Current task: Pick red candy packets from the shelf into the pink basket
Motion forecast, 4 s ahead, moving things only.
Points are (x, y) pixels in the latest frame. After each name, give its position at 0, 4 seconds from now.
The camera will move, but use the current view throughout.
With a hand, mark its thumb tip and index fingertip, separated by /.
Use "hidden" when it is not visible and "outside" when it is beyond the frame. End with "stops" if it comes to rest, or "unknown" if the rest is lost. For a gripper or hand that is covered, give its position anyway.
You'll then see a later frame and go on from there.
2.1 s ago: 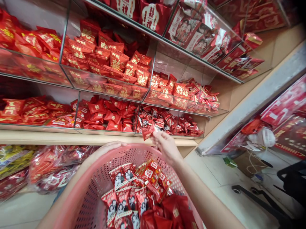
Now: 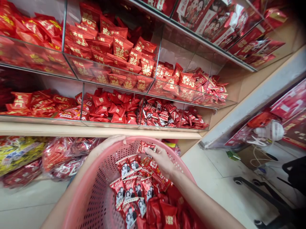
pink plastic basket: (131, 191) (136, 181)
left hand: (124, 138)/(124, 143) (127, 137)/(131, 140)
right hand: (146, 148)/(145, 149) (145, 132)/(145, 136)

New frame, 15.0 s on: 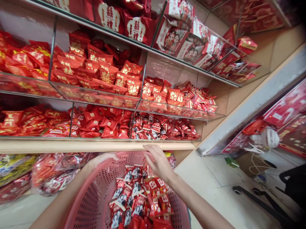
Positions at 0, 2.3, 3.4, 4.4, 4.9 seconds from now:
left hand: (118, 159)/(124, 160) (120, 159)/(125, 161) (110, 167)/(114, 154) (130, 181)/(126, 189) (144, 164)/(143, 167)
right hand: (146, 155)/(142, 147) (135, 177)/(134, 173) (125, 172)/(124, 175) (150, 180)/(148, 187) (171, 174)/(168, 172)

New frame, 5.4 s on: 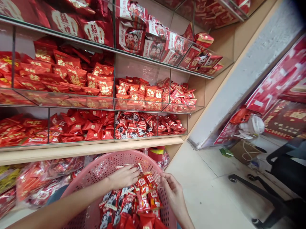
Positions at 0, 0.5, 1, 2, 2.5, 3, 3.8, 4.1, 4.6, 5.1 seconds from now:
pink plastic basket: (120, 197) (120, 194) (118, 192) (117, 198) (117, 199) (117, 196) (115, 194) (115, 195) (115, 193) (112, 195)
red candy packet with cartoon couple: hidden hidden (130, 128) (139, 163) (139, 169) hidden hidden hidden hidden hidden
red candy packet with cartoon couple: hidden hidden hidden hidden hidden hidden hidden hidden (134, 127) (116, 162)
left hand: (135, 182)/(135, 181) (125, 174)/(129, 171) (90, 166)/(93, 162) (93, 170)/(94, 163) (92, 170)/(93, 164) (92, 171)/(92, 164) (90, 172)/(91, 164) (90, 172)/(91, 164) (92, 170)/(94, 160) (115, 170)/(114, 174)
right hand: (162, 178)/(160, 177) (158, 174)/(155, 173) (125, 127)/(128, 129) (145, 159)/(147, 164) (144, 165)/(147, 170) (144, 156)/(142, 160) (121, 129)/(118, 129) (123, 131)/(120, 131) (130, 126)/(128, 128) (125, 156)/(124, 159)

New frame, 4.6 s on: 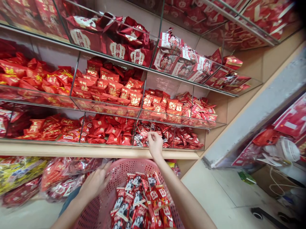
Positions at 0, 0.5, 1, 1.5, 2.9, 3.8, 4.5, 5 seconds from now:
pink plastic basket: (129, 201) (132, 203) (132, 203) (132, 203) (132, 203) (135, 198) (136, 199) (133, 203)
red candy packet with cartoon couple: (153, 135) (135, 168) (139, 169) (142, 173) hidden hidden hidden hidden
left hand: (109, 172)/(111, 163) (135, 177)/(132, 181) (136, 177)/(131, 184) (143, 173)/(140, 172) (141, 171)/(140, 173) (118, 169)/(121, 167) (117, 170)/(121, 167) (133, 169)/(134, 162)
right hand: (149, 134)/(146, 136) (144, 164)/(143, 167) (148, 165)/(146, 169) (150, 166)/(148, 170) (160, 163)/(159, 165) (166, 134)/(163, 133) (169, 130)/(168, 129) (151, 157)/(150, 161)

